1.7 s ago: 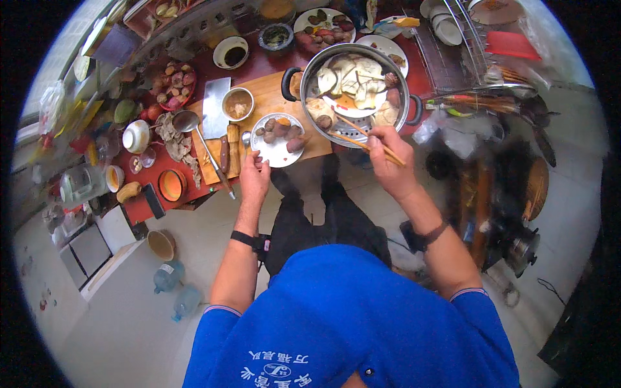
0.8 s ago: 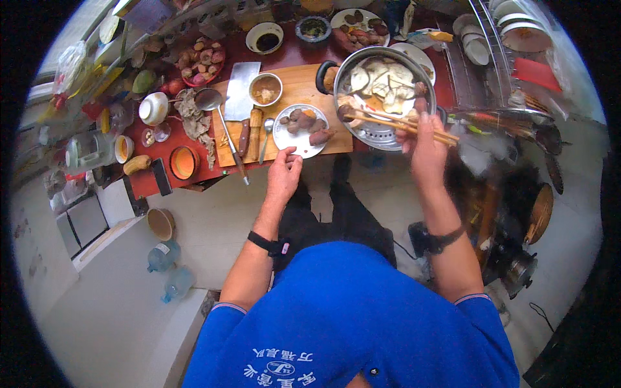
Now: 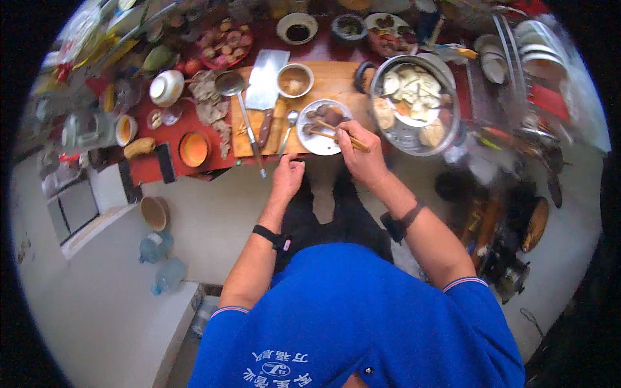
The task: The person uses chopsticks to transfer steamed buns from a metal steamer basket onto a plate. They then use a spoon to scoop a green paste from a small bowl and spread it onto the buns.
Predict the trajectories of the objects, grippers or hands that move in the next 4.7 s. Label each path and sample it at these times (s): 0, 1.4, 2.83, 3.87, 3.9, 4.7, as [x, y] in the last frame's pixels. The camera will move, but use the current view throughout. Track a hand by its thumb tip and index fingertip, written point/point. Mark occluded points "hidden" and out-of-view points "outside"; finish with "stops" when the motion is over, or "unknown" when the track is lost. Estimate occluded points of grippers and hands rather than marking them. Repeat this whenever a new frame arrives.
pair of wooden chopsticks: [341, 136] [473, 121] [343, 145] [461, 130] [461, 130] [492, 130]
small round brown taro: [445, 99] [448, 97] [310, 138] stops
left hand: [302, 164]/[294, 155] [313, 163]/[306, 156] [307, 175]/[302, 167] [325, 179]/[318, 171] [325, 178]/[318, 170] [319, 177]/[315, 169]
right hand: [338, 132]/[338, 130] [490, 121]/[478, 120] [347, 137]/[345, 139] [465, 126]/[463, 130] [466, 126]/[463, 130] [498, 121]/[495, 126]

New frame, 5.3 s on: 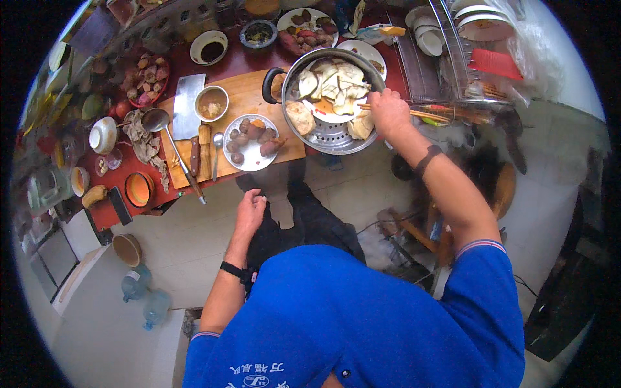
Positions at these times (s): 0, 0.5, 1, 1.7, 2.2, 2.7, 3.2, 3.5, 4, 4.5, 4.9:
pair of wooden chopsticks: [403, 112] [403, 113] [399, 118] [338, 121] [337, 113] [334, 116] [310, 104] [309, 102] [338, 93] [266, 152] [269, 154]
pale oblong steamed bun: [300, 117] [300, 117] [300, 117] [300, 117] [295, 111] [294, 110] [297, 111] [297, 112] [316, 113] [248, 165] [251, 158]
left hand: [264, 198]/[258, 190] [259, 198]/[254, 190] [261, 194]/[256, 186] [264, 194]/[258, 185] [315, 151]/[296, 137] [313, 147]/[293, 133] [315, 146]/[293, 133] [315, 146]/[293, 132] [314, 148]/[289, 134] [262, 185]/[258, 179] [258, 178]/[250, 169]
right hand: [379, 106]/[380, 101] [379, 106]/[381, 101] [369, 109]/[373, 100] [315, 129]/[301, 103] [311, 126]/[302, 105] [311, 121]/[306, 108] [306, 116]/[313, 100] [307, 119]/[317, 105] [333, 117]/[340, 99] [263, 169]/[271, 152] [262, 164]/[271, 150]

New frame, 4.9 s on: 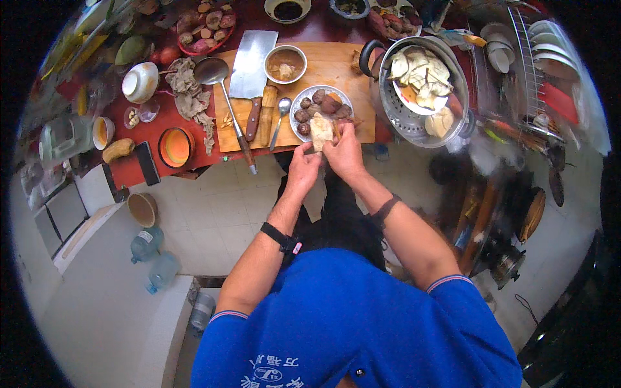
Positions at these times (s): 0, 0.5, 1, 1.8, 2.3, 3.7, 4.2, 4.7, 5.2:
pair of wooden chopsticks: [337, 132] [354, 138] [370, 164] [520, 166] [523, 151] [478, 123] [478, 128] [477, 131] [484, 137]
pale rolled steamed bun: [439, 122] [439, 122] [439, 122] [445, 117] [441, 117] [455, 124] [435, 130] [436, 126] [440, 124]
left hand: [319, 155]/[309, 144] [316, 153]/[303, 143] [315, 159]/[303, 146] [445, 116]/[444, 96] [441, 121]/[435, 103] [399, 136]/[391, 144] [402, 138]/[395, 149] [418, 133]/[419, 116] [422, 127]/[428, 111]
right hand: [328, 140]/[339, 128] [343, 141]/[350, 135] [366, 169]/[370, 156] [540, 146]/[520, 146] [542, 135]/[523, 133] [479, 116]/[478, 121] [488, 115]/[477, 125] [487, 119]/[475, 126] [498, 127]/[487, 133]

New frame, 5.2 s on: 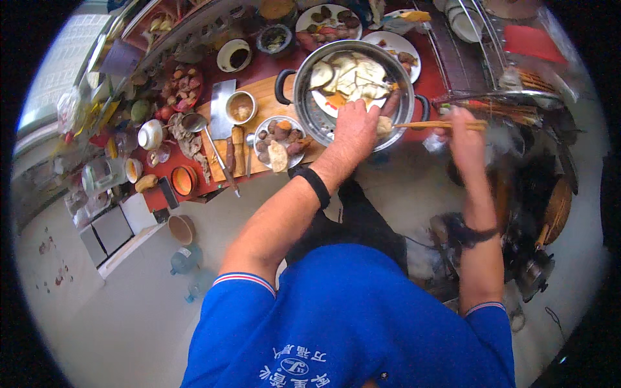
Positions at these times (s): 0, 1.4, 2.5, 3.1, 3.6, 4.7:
pair of wooden chopsticks: [439, 125] [293, 146] [290, 139] [292, 136] [293, 134] [299, 185]
pale rolled steamed bun: [381, 125] [261, 196] [263, 182] [260, 178] [257, 160] [259, 156]
left hand: [373, 132]/[372, 114] [265, 196]/[262, 194] [270, 182]/[261, 181] [269, 177]/[259, 178] [275, 162]/[260, 163] [250, 135]/[240, 129]
right hand: [453, 107]/[443, 120] [271, 157]/[265, 146] [268, 152]/[262, 144] [269, 150]/[264, 141] [267, 141]/[263, 131] [298, 192]/[305, 184]

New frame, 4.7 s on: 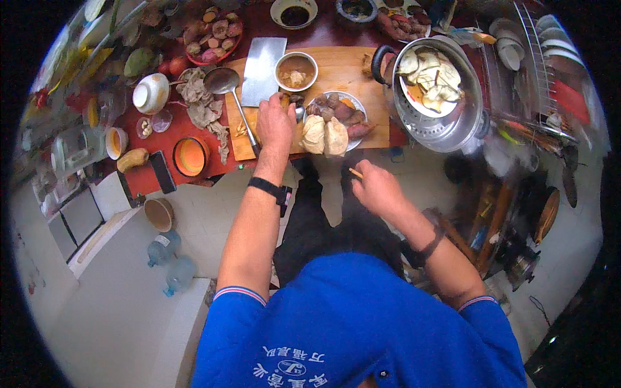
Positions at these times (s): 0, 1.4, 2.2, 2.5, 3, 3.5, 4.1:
pair of wooden chopsticks: [356, 174] [410, 177] [514, 109] [496, 100] [500, 116] [483, 133] [501, 143]
reddish steamed sweet potato: hidden [455, 111] [455, 111] [455, 109] [441, 113] [437, 107] [449, 112]
left hand: [292, 107]/[280, 98] [305, 130]/[298, 114] [453, 148]/[446, 128] [452, 142]/[442, 123] [440, 136]/[432, 123] [445, 126]/[438, 115] [455, 128]/[447, 115]
right hand: [355, 181]/[362, 173] [407, 186]/[413, 176] [526, 100]/[513, 104] [498, 91]/[494, 91] [505, 106]/[502, 115] [488, 131]/[484, 127] [509, 141]/[500, 138]

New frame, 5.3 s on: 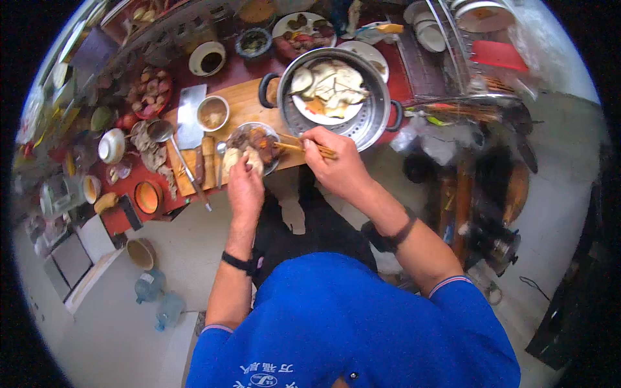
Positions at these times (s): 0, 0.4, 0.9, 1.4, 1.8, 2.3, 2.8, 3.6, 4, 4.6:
pair of wooden chopsticks: [305, 146] [410, 110] [392, 105] [389, 103] [389, 103] [392, 107] [394, 110] [384, 110] [396, 142] [291, 162]
left hand: [255, 167]/[247, 157] [259, 168]/[254, 166] [263, 179]/[259, 174] [273, 178]/[268, 173] [274, 179]/[270, 174] [272, 181]/[268, 177] [268, 185]/[264, 180] [267, 186]/[262, 181] [245, 198]/[243, 194] [229, 196]/[229, 194]
right hand: [310, 143]/[307, 140] [419, 109]/[415, 106] [396, 106]/[395, 101] [393, 103]/[393, 100] [392, 105]/[394, 102] [395, 106]/[400, 108] [397, 108]/[399, 108] [391, 114]/[397, 114] [403, 143]/[402, 142] [295, 160]/[297, 159]

